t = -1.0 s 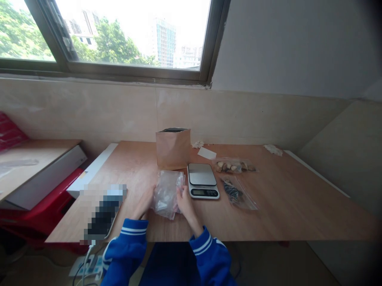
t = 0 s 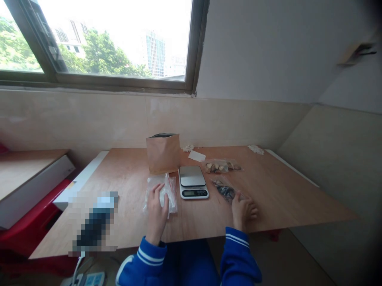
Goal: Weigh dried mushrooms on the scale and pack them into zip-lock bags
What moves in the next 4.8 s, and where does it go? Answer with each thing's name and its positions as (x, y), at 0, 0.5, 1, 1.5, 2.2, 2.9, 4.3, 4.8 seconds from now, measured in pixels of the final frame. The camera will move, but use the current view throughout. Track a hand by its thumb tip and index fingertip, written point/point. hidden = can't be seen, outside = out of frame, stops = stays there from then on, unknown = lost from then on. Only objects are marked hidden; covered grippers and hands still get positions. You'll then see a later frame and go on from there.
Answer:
stack of empty zip-lock bags: (163, 193) (154, 197) stops
zip-lock bag of dark mushroom strips: (229, 193) (211, 183) (179, 187) (175, 187) (183, 191) (178, 186) (167, 181) (167, 184)
left hand: (166, 195)/(166, 185) (190, 201)/(192, 198) (175, 184)/(176, 189) (183, 190)/(184, 198) (172, 189)/(169, 201) (186, 193)/(184, 202) (161, 177)/(166, 175) (163, 178)/(166, 178)
right hand: (240, 193)/(248, 199) (220, 191)/(218, 195) (182, 200)/(173, 191) (183, 194)/(181, 197) (192, 191)/(191, 196) (186, 195)/(183, 198) (167, 177)/(167, 174) (163, 186)/(164, 180)

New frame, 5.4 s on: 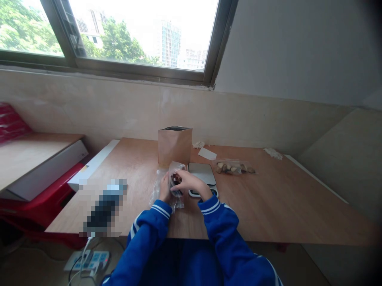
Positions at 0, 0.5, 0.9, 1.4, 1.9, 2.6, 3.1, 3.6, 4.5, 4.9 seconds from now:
zip-lock bag of dark mushroom strips: (175, 181) (174, 179) (172, 172) (173, 172) (173, 172) (172, 173) (173, 173) (172, 175) (171, 174) (177, 176)
handful of dark mushroom strips: (176, 179) (176, 167) (182, 150) (177, 123) (177, 128) hidden hidden hidden hidden hidden
left hand: (170, 172)/(173, 173) (167, 171)/(172, 172) (166, 171)/(170, 173) (166, 171)/(171, 173) (166, 171)/(171, 174) (163, 171)/(170, 172) (164, 170)/(171, 170) (164, 170)/(171, 170) (163, 170)/(169, 171) (170, 170)/(172, 169)
right hand: (172, 191)/(171, 179) (171, 172)/(175, 166) (183, 146)/(184, 146) (174, 123)/(177, 120) (172, 129)/(175, 126) (172, 135)/(170, 135) (167, 184)/(171, 186) (174, 184)/(171, 184) (171, 131)/(168, 128) (178, 161)/(184, 160)

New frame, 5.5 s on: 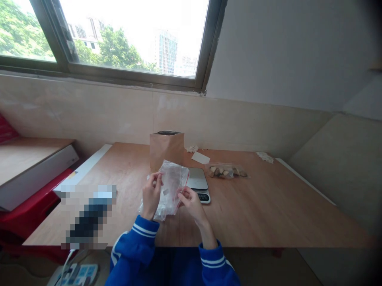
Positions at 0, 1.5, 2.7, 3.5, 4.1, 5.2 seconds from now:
zip-lock bag of mixed dried mushrooms: (221, 171) (200, 194) (183, 197) (182, 196) (193, 197) (166, 181)
left hand: (162, 177)/(163, 176) (188, 192)/(184, 198) (189, 199)/(186, 209) (188, 199)/(185, 211) (170, 190)/(176, 198) (159, 180)/(164, 178)
right hand: (175, 194)/(175, 193) (216, 193)/(217, 190) (190, 203)/(186, 207) (188, 204)/(188, 209) (213, 194)/(213, 199) (161, 181)/(161, 174)

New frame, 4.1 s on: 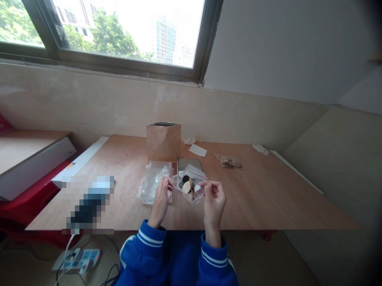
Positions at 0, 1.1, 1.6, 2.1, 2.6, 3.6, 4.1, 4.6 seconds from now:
zip-lock bag of mixed dried mushrooms: (189, 185) (164, 172) (163, 173) (157, 171) (158, 172) (158, 172) (161, 170) (165, 163)
handful of mixed dried mushroom pieces: hidden (165, 170) (165, 167) (162, 141) (159, 115) (161, 123) hidden hidden
pinch of dried mushroom pieces: hidden hidden hidden (155, 176) (157, 176) (156, 176) (159, 176) (162, 168)
left hand: (167, 179)/(173, 187) (157, 170)/(162, 168) (157, 170)/(162, 168) (156, 171)/(158, 168) (155, 171)/(159, 168) (156, 171)/(159, 169) (153, 169)/(160, 166) (163, 173)/(159, 167)
right hand: (208, 182)/(208, 187) (159, 171)/(159, 165) (159, 168)/(161, 164) unknown

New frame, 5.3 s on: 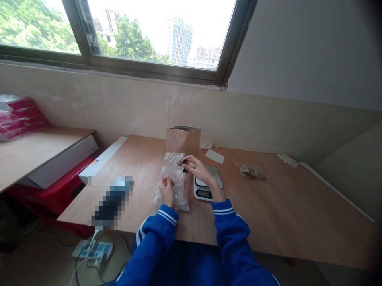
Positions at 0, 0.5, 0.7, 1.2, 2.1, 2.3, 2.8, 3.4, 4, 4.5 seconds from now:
zip-lock bag of mixed dried mushrooms: (174, 168) (173, 168) (173, 169) (175, 168) (187, 171) (184, 176) (174, 181) hidden hidden hidden
zip-lock bag of mixed dried mushrooms: (251, 172) (251, 172) (251, 172) (251, 172) (251, 172) (251, 172) (250, 172) (254, 176) (209, 196) (192, 186)
pinch of dried mushroom pieces: (185, 163) (185, 123) (187, 126) hidden hidden hidden hidden hidden hidden hidden
right hand: (184, 165)/(183, 161) (186, 124)/(183, 123) (186, 128)/(183, 126) (193, 136)/(188, 134) (191, 180)/(191, 179) (200, 179)/(198, 179) (243, 175)/(248, 169) (265, 177)/(263, 177) (222, 185)/(220, 184) (195, 194)/(195, 194)

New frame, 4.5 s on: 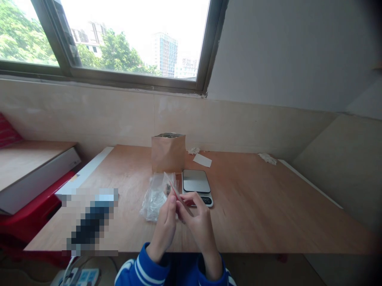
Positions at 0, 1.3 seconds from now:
zip-lock bag of mixed dried mushrooms: (174, 193) (184, 201)
right hand: (179, 201)/(179, 201) (208, 193)/(201, 194)

